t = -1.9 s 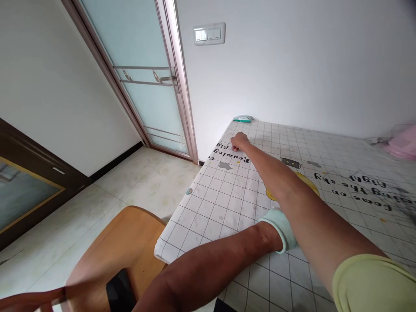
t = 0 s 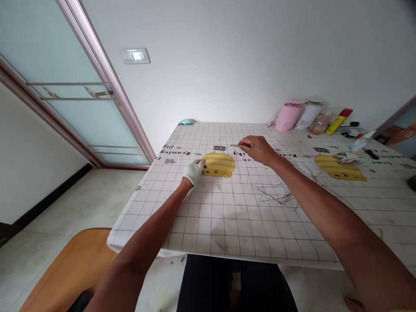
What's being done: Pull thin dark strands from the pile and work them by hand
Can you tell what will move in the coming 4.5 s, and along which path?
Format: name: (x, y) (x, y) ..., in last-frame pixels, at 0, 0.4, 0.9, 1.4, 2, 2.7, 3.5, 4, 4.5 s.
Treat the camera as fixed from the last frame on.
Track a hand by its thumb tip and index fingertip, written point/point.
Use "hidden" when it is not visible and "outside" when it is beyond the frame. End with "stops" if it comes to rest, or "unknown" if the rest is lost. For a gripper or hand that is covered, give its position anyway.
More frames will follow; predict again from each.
thin dark strand: (238, 146) (230, 166) (228, 171) (229, 172) (230, 172) (229, 175) (232, 172) (230, 175) (223, 176)
left hand: (205, 160)/(208, 164) (224, 166)/(227, 165) (222, 176)/(223, 177) (224, 174)/(229, 176) (222, 169)/(226, 170) (224, 175)/(227, 180) (225, 169)/(225, 167) (226, 171)/(227, 175) (216, 164)/(218, 167)
right hand: (240, 146)/(238, 150) (234, 168)/(232, 171) (231, 171)/(230, 176) (235, 173)/(228, 172) (232, 173)/(232, 173) (233, 176)/(231, 179) (234, 174)/(235, 181) (233, 176)/(233, 181) (225, 175)/(227, 187)

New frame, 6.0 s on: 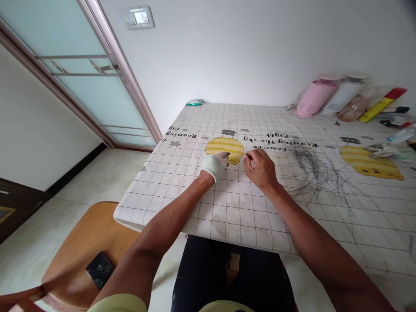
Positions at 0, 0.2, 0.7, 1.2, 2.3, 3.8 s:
left hand: (227, 156)/(232, 156) (225, 156)/(229, 154) (221, 158)/(225, 157) (227, 162)/(230, 162) (232, 163)/(238, 163) (230, 151)/(233, 154)
right hand: (245, 156)/(244, 159) (250, 155)/(249, 161) (238, 161)/(240, 160) (233, 159)/(232, 168) (233, 165)/(250, 169) (246, 152)/(236, 162)

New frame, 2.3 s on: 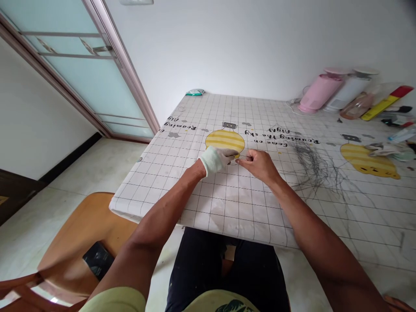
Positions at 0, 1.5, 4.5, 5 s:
thin dark strand: (237, 157) (236, 152) (201, 115) (194, 113)
left hand: (233, 157)/(238, 157) (231, 144)/(234, 148) (242, 165)/(241, 167) unknown
right hand: (234, 158)/(251, 164) (249, 145)/(237, 156) (199, 113)/(202, 112) (187, 110)/(192, 111)

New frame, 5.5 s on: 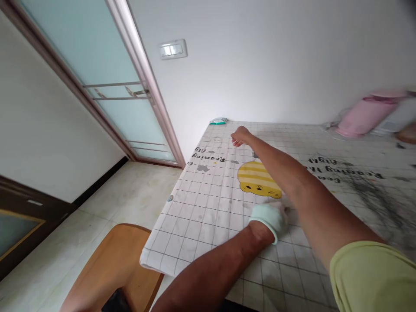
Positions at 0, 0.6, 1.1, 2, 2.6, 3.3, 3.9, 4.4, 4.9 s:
thin dark strand: hidden hidden hidden (385, 142) (298, 176) (286, 181) (280, 187) (280, 189) (282, 190)
right hand: (228, 138)/(230, 138) (352, 163)/(352, 163) (310, 158)/(308, 156) (386, 134)/(381, 134) (301, 180)/(297, 182) (298, 183)/(287, 185) (293, 186)/(279, 191) (296, 186)/(282, 189) (289, 192)/(285, 200)

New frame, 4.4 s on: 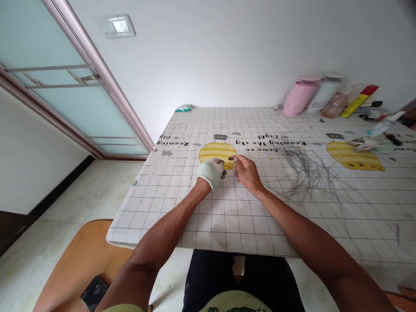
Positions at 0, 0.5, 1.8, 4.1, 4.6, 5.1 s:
left hand: (222, 162)/(227, 166) (224, 166)/(227, 164) (209, 154)/(213, 149) (218, 161)/(222, 163) (212, 148)/(217, 146) (219, 159)/(224, 154)
right hand: (234, 155)/(229, 161) (231, 161)/(230, 169) (237, 160)/(236, 165) (230, 167)/(225, 167) (238, 161)/(233, 163) (227, 165)/(227, 168)

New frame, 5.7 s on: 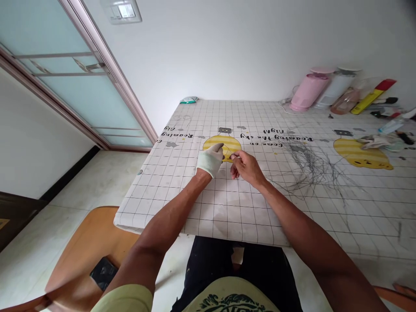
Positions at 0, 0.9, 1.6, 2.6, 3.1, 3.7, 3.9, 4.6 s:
thin dark strand: (229, 155) (231, 155) (222, 137) (200, 120) hidden hidden hidden hidden
left hand: (219, 149)/(224, 145) (222, 149)/(226, 146) (209, 155)/(212, 153) (217, 160)/(217, 165) (215, 160)/(217, 162) (213, 157)/(213, 161) stops
right hand: (230, 156)/(230, 160) (233, 156)/(234, 159) (220, 134)/(223, 137) (197, 120)/(200, 121) unknown

